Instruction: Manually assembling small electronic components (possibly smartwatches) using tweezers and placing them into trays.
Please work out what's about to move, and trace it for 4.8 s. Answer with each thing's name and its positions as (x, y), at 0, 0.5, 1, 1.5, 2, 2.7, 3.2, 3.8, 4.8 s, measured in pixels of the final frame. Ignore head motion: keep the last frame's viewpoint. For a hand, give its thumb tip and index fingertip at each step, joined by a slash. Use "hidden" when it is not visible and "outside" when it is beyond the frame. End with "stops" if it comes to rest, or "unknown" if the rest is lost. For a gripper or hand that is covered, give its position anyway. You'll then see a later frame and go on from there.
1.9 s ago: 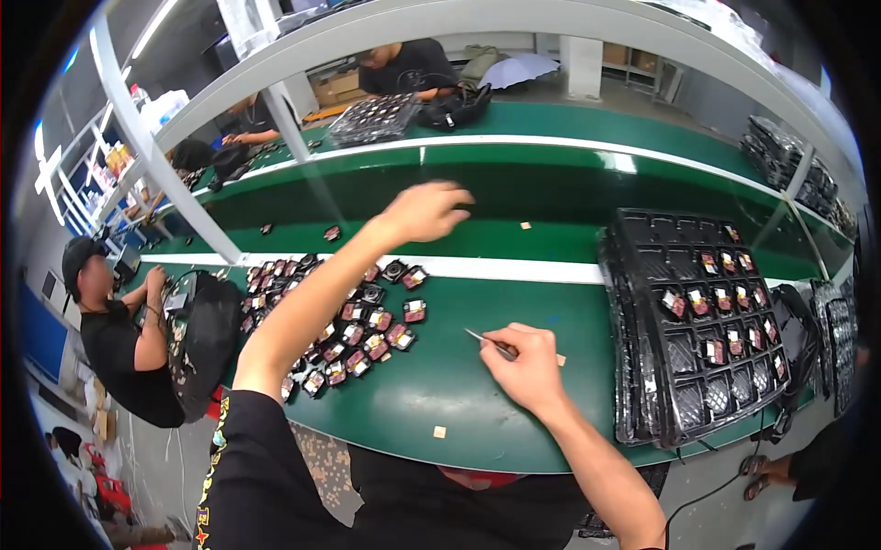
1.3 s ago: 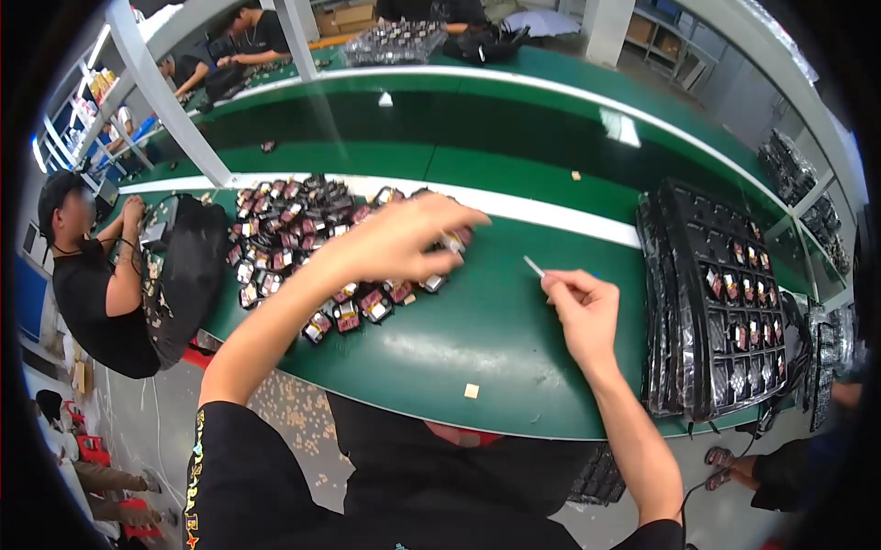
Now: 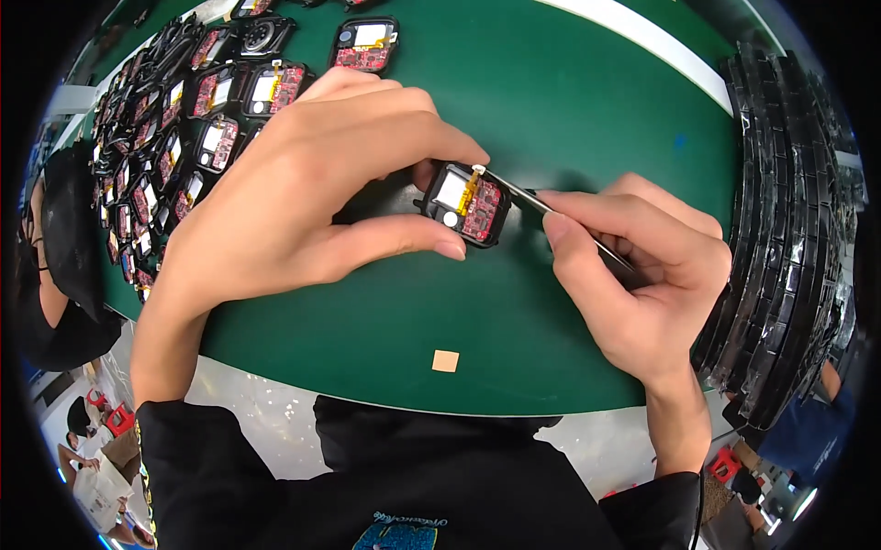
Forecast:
metal tweezers: (553, 213) (553, 219) (534, 207) (540, 232) (540, 234) (536, 238) (541, 239) (536, 234) (554, 226)
black smartwatch case with red circuit board: (468, 203) (466, 201) (466, 200) (454, 216) (452, 220) (450, 218) (450, 214) stops
left hand: (435, 260)/(468, 159) (434, 266)/(468, 158) (439, 262)/(465, 154) (411, 286)/(446, 170) (416, 282)/(441, 183) (412, 282)/(438, 178) (412, 280)/(436, 174) (412, 270)/(433, 176) (408, 256)/(446, 170)
right hand: (566, 226)/(551, 198) (565, 230)/(553, 203) (558, 227)/(548, 195) (553, 245)/(540, 217) (551, 244)/(534, 217) (542, 240)/(525, 221) (548, 246)/(534, 222) (553, 244)/(535, 222) (552, 228)/(542, 202)

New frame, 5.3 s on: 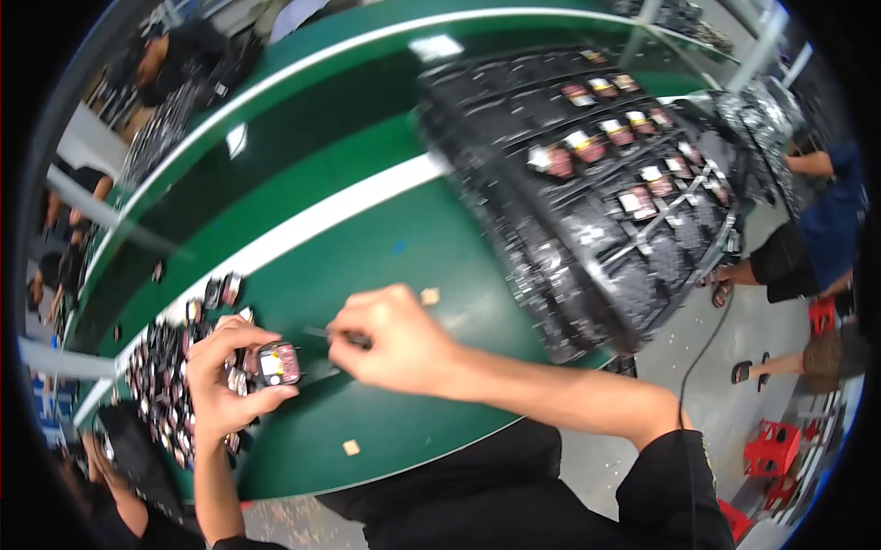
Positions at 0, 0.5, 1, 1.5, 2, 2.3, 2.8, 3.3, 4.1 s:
metal tweezers: (341, 335) (343, 330) (340, 340) (359, 335) (359, 297) (359, 294) (369, 332) (364, 336) (359, 337)
black smartwatch case with red circuit board: (277, 363) (573, 57) stops
black smartwatch case with red circuit board: (157, 271) (157, 271) (157, 271) (172, 251) (292, 369) (281, 368) (296, 367) stops
left hand: (299, 389)/(271, 336) (586, 74)/(575, 46) (453, 52)/(464, 44) (192, 252)/(185, 238) (340, 376)/(343, 331) (327, 370)/(319, 318) (330, 380)/(318, 336) stops
right hand: (338, 340)/(337, 336) (346, 337)/(344, 332) (343, 345)/(347, 343) (355, 341)/(351, 331) (365, 301)/(363, 296) (364, 301)/(361, 297) (380, 335)/(365, 329) (371, 337)/(358, 332) (367, 337)/(346, 329)

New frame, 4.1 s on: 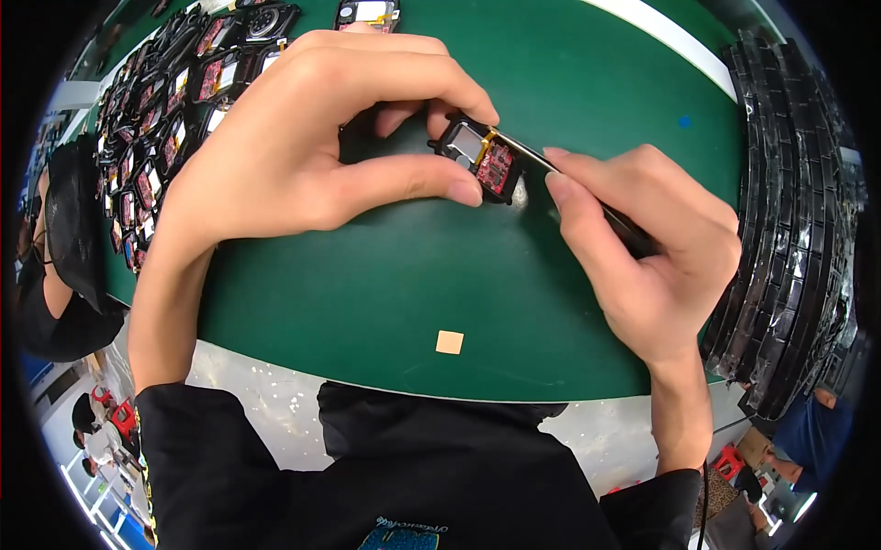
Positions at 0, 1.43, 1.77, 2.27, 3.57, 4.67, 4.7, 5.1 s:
metal tweezers: (564, 179) (581, 168) (570, 138) (551, 118) (571, 149) (580, 171) (578, 171) (569, 190)
black smartwatch case with red circuit board: (479, 158) (491, 170) (553, 181) hidden hidden hidden hidden hidden
black smartwatch case with red circuit board: (116, 28) (116, 28) (116, 28) (116, 28) outside (428, 189) (432, 187) (455, 171)
left hand: (441, 206)/(476, 122) (438, 209)/(480, 125) (442, 206)/(455, 115) unknown
right hand: (571, 186)/(556, 153) (587, 157)/(583, 135) (562, 135)/(556, 117) (561, 129)/(549, 119) (569, 152)/(562, 132) (582, 184)/(580, 150) (578, 190)/(575, 153) (567, 194)/(564, 173)

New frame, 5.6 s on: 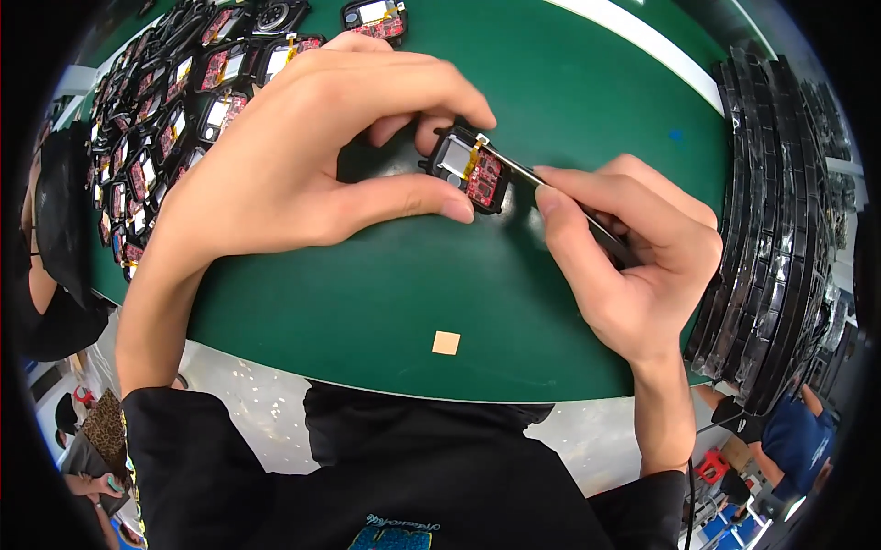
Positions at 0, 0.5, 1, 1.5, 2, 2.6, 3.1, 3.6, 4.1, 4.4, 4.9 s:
metal tweezers: (553, 192) (546, 189) (550, 209) (543, 213) (565, 204) (549, 205) (552, 189) (555, 173) (558, 157) (553, 173) (560, 138)
black smartwatch case with red circuit board: (469, 168) (463, 168) (449, 183) (453, 185) (455, 192) (473, 174) (790, 230) (812, 345) (828, 326) (828, 326) hidden
black smartwatch case with red circuit board: outside outside outside outside outside outside outside outside outside outside (257, 3)
left hand: (437, 219)/(476, 138) (426, 213)/(465, 136) (410, 234)/(462, 148) (421, 241)/(459, 158) (405, 237)/(452, 153) (421, 203)/(445, 133) (684, 213)/(708, 99) (796, 350)/(810, 333) (795, 117)/(803, 118) outside outside
right hand: (555, 202)/(547, 172) (551, 197)/(544, 167) (550, 213)/(537, 185) (546, 219)/(533, 190) (568, 203)/(566, 185) (534, 198)/(530, 187) (550, 137)/(547, 147) (547, 157)/(556, 119) (559, 165)/(546, 147) (550, 177)/(540, 157) (555, 142)/(556, 126)

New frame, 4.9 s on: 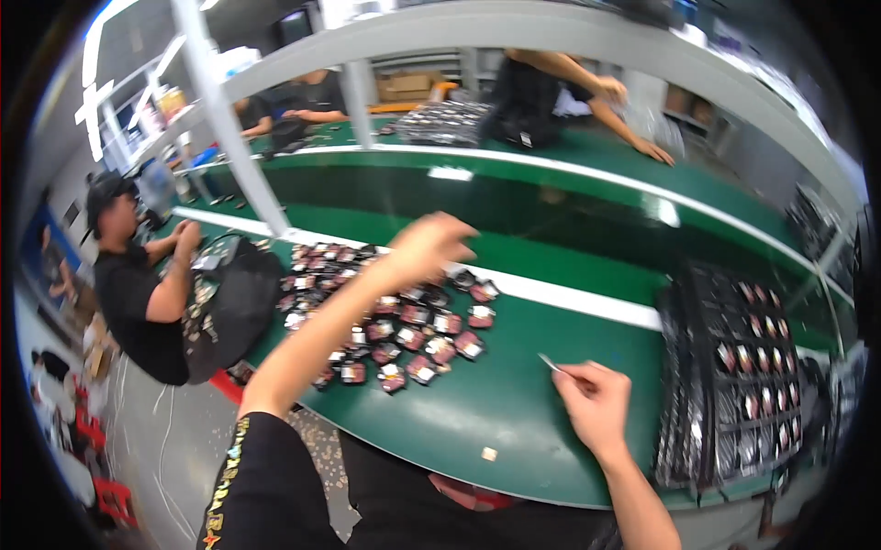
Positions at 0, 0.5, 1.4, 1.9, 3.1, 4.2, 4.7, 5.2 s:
metal tweezers: (564, 374) (581, 369) (565, 399) (565, 396) (563, 400) (557, 403) (561, 403) (568, 380)
black smartwatch case with red circuit board: (461, 307) (512, 382) (529, 382) (530, 381) (525, 385) stops
left hand: (464, 254)/(473, 236) (524, 409)/(550, 369) (511, 410)/(532, 373) (507, 409)/(530, 371) (502, 413)/(524, 376) (507, 414)/(519, 381) (497, 412)/(518, 381) (495, 404)/(512, 370)
right hand: (561, 376)/(563, 368) (585, 373)/(582, 375) (564, 400)/(563, 394) (571, 399)/(565, 386) (566, 407)/(559, 394) (559, 407)/(552, 396) (558, 404)/(555, 395) (566, 379)/(564, 373)

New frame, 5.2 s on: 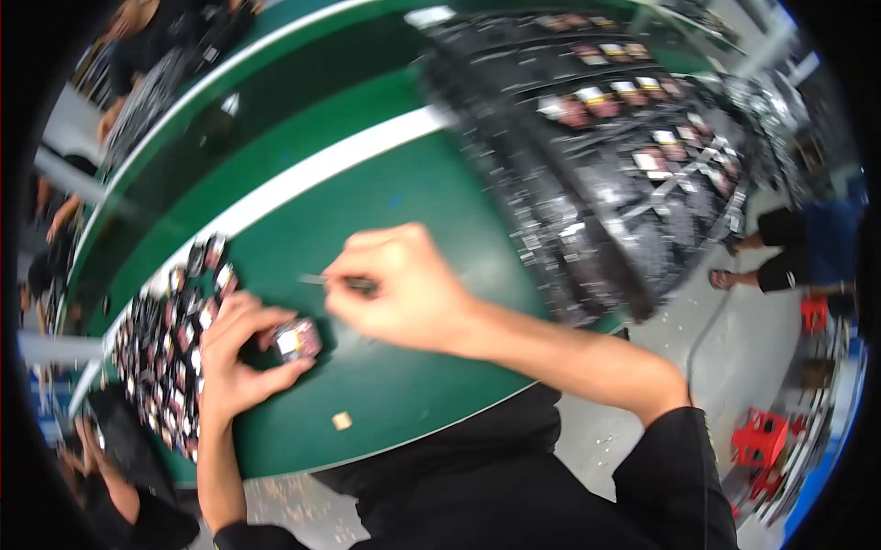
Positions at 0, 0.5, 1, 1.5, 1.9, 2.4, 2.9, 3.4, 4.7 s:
metal tweezers: (341, 282) (347, 282) (352, 281) (357, 281) (368, 263) (371, 261) (368, 298) (364, 297) (360, 304)
black smartwatch case with red circuit board: (296, 340) (701, 194) (754, 201) hidden hidden hidden hidden hidden hidden
black smartwatch case with red circuit board: (215, 253) (215, 253) (215, 253) (221, 245) (305, 314) (315, 322) (306, 321) (305, 319) (303, 328)
left hand: (304, 361)/(285, 317) (663, 217)/(667, 164) (544, 147)/(559, 118) (240, 250)/(225, 228) (346, 343)/(314, 286) (332, 349)/(320, 293) (328, 353)/(311, 297) (330, 353)/(307, 296) (319, 365)/(309, 302)
right hand: (337, 284)/(331, 278) (322, 285)/(319, 257) (348, 285)/(339, 261) (354, 287)/(350, 277) (366, 260)/(362, 251) (373, 265)/(363, 255) (373, 299)/(364, 295) (370, 297)/(356, 289) (368, 306)/(347, 301)

